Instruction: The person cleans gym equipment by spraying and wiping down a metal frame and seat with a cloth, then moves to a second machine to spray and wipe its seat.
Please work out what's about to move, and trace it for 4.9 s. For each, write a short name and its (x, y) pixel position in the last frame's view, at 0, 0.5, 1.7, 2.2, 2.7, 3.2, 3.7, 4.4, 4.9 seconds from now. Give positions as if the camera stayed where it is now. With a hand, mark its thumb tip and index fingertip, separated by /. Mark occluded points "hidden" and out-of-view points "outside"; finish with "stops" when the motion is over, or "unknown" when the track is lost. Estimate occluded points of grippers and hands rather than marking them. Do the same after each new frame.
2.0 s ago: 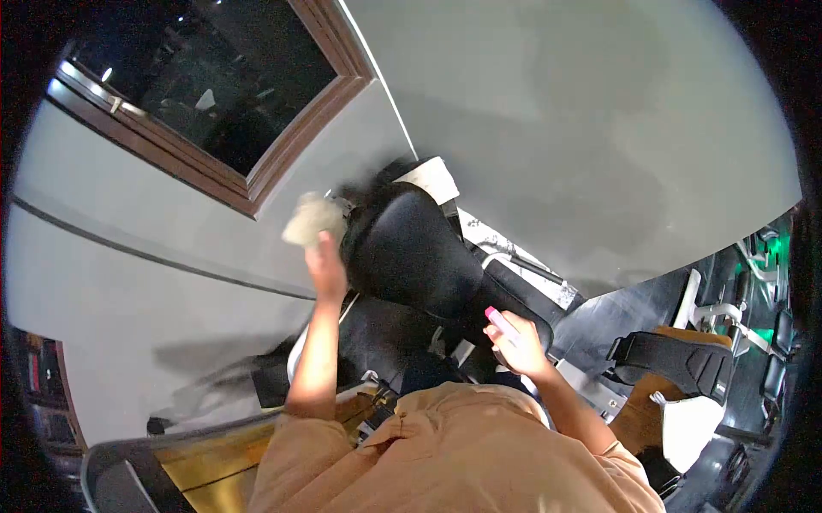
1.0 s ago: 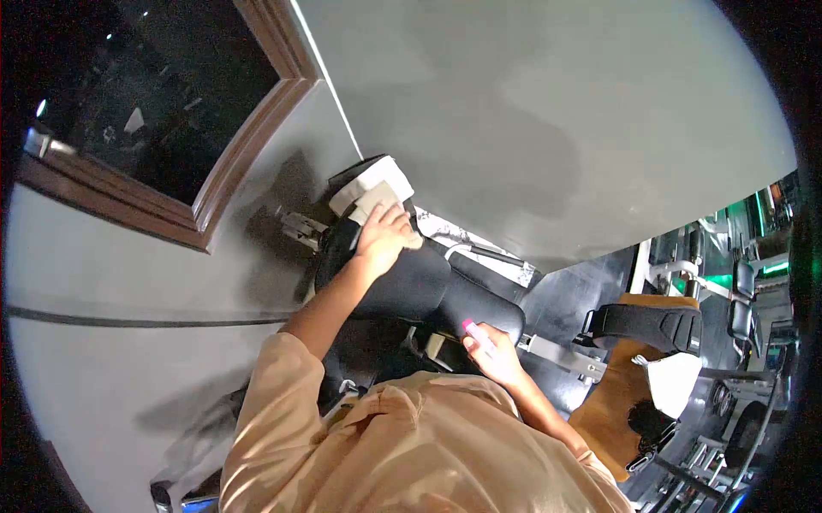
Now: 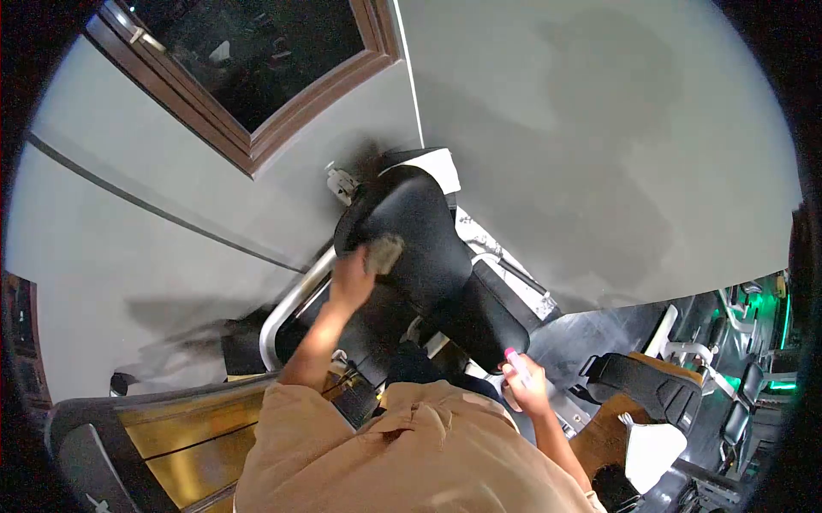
beige cleaning cloth: (381, 254) (374, 223) (388, 199) (420, 170) (432, 185) (422, 227) (374, 293) (392, 343) (418, 364)
clear spray bottle with pink nozzle: (516, 368) (497, 374) (491, 368) (492, 358) (496, 377) (497, 376) (504, 380) (486, 361) (487, 341)
left hand: (371, 258)/(364, 245) (366, 238)/(371, 212) (387, 212)/(393, 182) (436, 179)/(431, 168) (435, 201)/(447, 182) (424, 250)/(442, 234) (372, 307)/(386, 292) (384, 338)/(385, 338) (417, 367)/(416, 366)
right hand: (505, 368)/(507, 372) (481, 373)/(489, 373) (480, 368)/(486, 368) (482, 358)/(484, 353) (487, 375)/(488, 373) (488, 374)/(490, 373) (495, 379)/(495, 378) (480, 357)/(478, 358) (483, 333)/(481, 341)

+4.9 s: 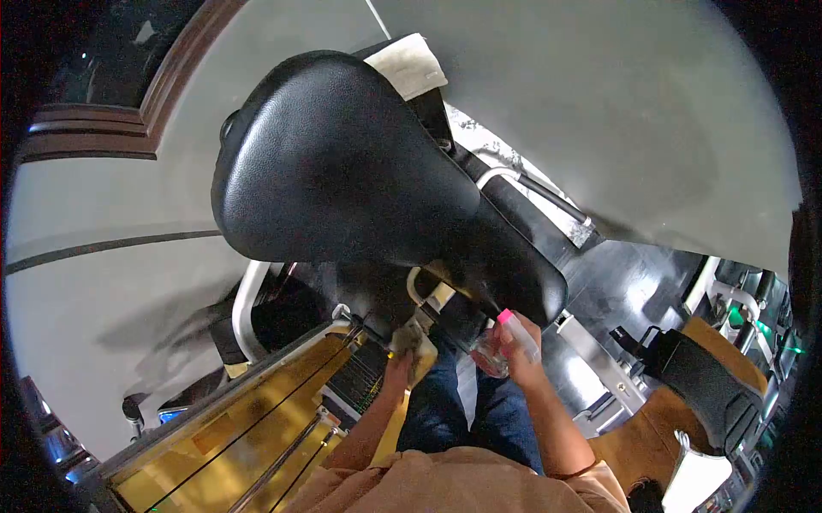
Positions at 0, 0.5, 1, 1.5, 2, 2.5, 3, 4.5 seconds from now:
beige cleaning cloth: (415, 346) (405, 337) (310, 164) (407, 170) (372, 205) (326, 219) (425, 223) (352, 248)
clear spray bottle with pink nozzle: (506, 342) (517, 354) (533, 356) (528, 358) (546, 363) (529, 367) (507, 365) (500, 355)
left hand: (412, 353)/(414, 347) (396, 336)/(395, 330) (318, 188)/(292, 130) (422, 197)/(434, 158) (375, 249)/(394, 227) (354, 247)/(372, 200) (425, 258)/(433, 246) (361, 260)/(379, 246)
right hand: (499, 332)/(497, 337) (509, 346)/(505, 349) (524, 351)/(521, 353) (520, 352)/(517, 351) (533, 359)/(534, 356) (517, 364)/(520, 360) (493, 361)/(498, 358) (497, 341)/(492, 339)

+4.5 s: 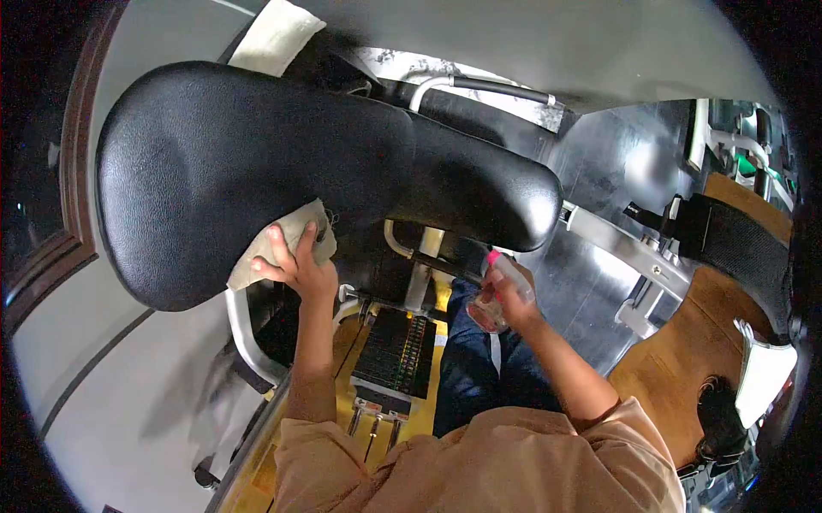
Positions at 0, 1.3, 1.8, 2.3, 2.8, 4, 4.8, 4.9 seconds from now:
beige cleaning cloth: (285, 241) (208, 100) (340, 120) (405, 193) (391, 96) (285, 196) (373, 305) (379, 297)
clear spray bottle with pink nozzle: (501, 290) (552, 258) (538, 269) (570, 268) (553, 277) (520, 291) (542, 289) (531, 293)
left hand: (303, 247)/(310, 226) (151, 101)/(163, 106) (357, 138)/(374, 104) (404, 210)/(411, 195) (396, 118)/(408, 101) (288, 216)/(289, 193) (353, 290)/(354, 284) (364, 293)/(369, 285)
right hand: (490, 276)/(485, 274) (539, 257)/(540, 253) (526, 270)/(527, 269) (558, 269)/(559, 267) (543, 277)/(548, 273) (507, 294)/(512, 287) (532, 289)/(536, 288) (521, 295)/(526, 293)

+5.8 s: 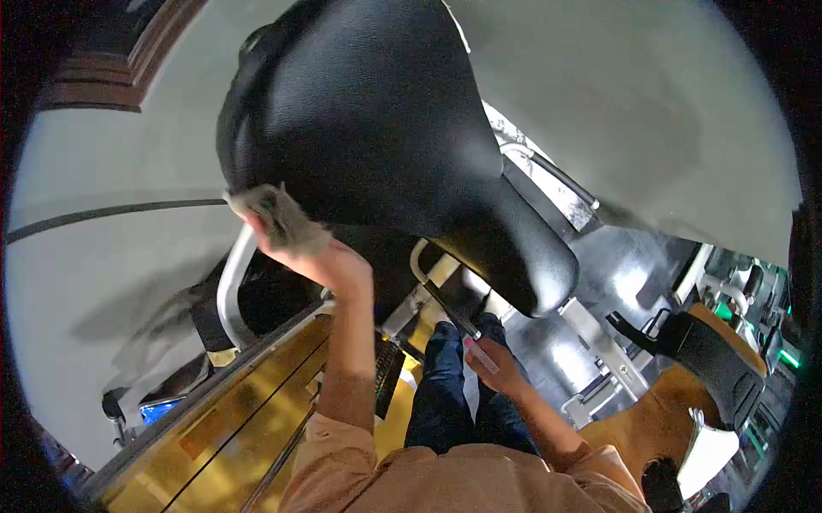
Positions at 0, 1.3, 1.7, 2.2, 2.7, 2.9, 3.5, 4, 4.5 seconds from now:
beige cleaning cloth: (280, 218) outside (515, 109) (514, 219) (404, 306) (441, 316) (449, 307) (532, 285) (556, 269)
clear spray bottle with pink nozzle: (482, 357) (552, 323) (556, 324) (584, 332) (563, 324) (554, 325) (557, 339) (528, 350) (514, 331)
left hand: (299, 222)/(263, 210) outside (494, 123)/(479, 119) (491, 240)/(489, 227) (396, 298)/(392, 296) (430, 313)/(422, 308) (426, 294)/(428, 298) (504, 305)/(509, 284) (508, 353)/(514, 325)
right hand: (467, 362)/(472, 356) (542, 320)/(544, 317) (547, 325)/(550, 322) (577, 330)/(578, 330) (555, 320)/(557, 319) (546, 321)/(549, 323) (552, 331)/(554, 336) (522, 350)/(525, 346) (504, 330)/(520, 311)

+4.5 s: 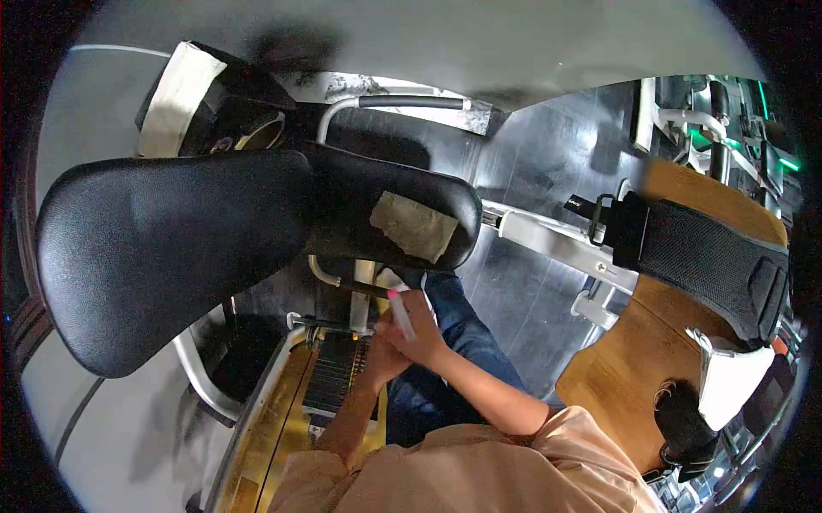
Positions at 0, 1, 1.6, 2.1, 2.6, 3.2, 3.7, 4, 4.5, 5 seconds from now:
beige cleaning cloth: (414, 226) (394, 220) (333, 173) (391, 237) (422, 227) (459, 216) (445, 200) (444, 204) (426, 214) (338, 170)
clear spray bottle with pink nozzle: (401, 317) (374, 345) (372, 347) (352, 347) (353, 352) (370, 347) (383, 343) (389, 349) (398, 333) (382, 348)
left hand: (414, 337)/(403, 308) (394, 354)/(383, 343) (387, 352)/(376, 340) (369, 349)/(357, 339) (356, 344)/(358, 340) (379, 349)/(376, 346) (397, 354)/(388, 345) (404, 354)/(394, 349) (411, 351)/(401, 346) (397, 354)/(390, 349)
right hand: (381, 327)/(389, 298) (411, 264)/(399, 230) (337, 205)/(322, 190) (415, 264)/(390, 250) (301, 252)/(289, 242) (474, 253)/(459, 232) (466, 226)/(448, 208) (460, 241)/(443, 213) (430, 245)/(416, 223) (344, 201)/(325, 191)

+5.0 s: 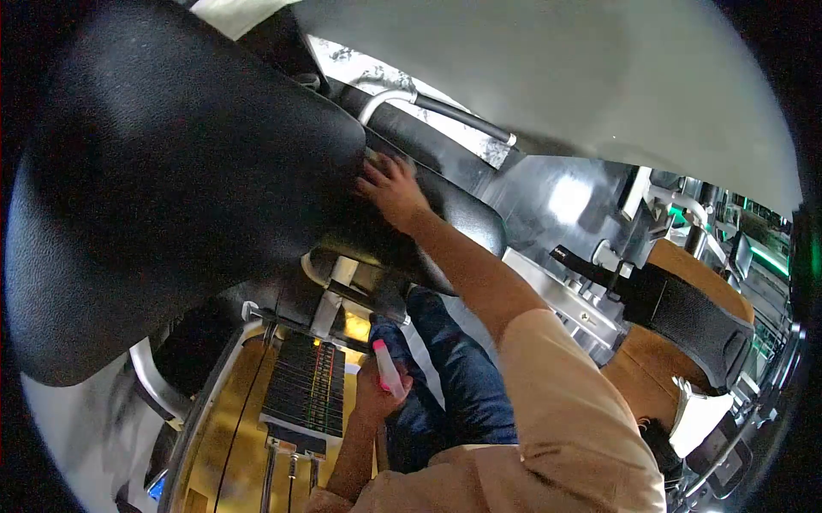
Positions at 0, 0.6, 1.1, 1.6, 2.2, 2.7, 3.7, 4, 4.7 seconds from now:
beige cleaning cloth: (380, 164) (493, 199) (468, 192) (504, 236) (471, 306) (474, 343) (478, 252) stops
clear spray bottle with pink nozzle: (388, 369) (421, 387) (422, 387) (410, 357) (402, 408) (415, 482) outside (420, 451) (450, 246)
left hand: (404, 377)/(396, 371) (435, 393)/(441, 372) (440, 387)/(432, 362) (425, 351)/(416, 341) (420, 420)/(413, 397) (436, 488)/(423, 462) (383, 511)/(358, 498) (433, 448)/(430, 425) (451, 282)/(439, 231)
right hand: (380, 200)/(361, 182) (493, 221)/(499, 207) (479, 209)/(477, 194) (501, 248)/(507, 243) (493, 314)/(485, 304) (501, 399)/(495, 369) (499, 328)/(510, 306) (503, 377)/(502, 360) (530, 430)/(530, 417)

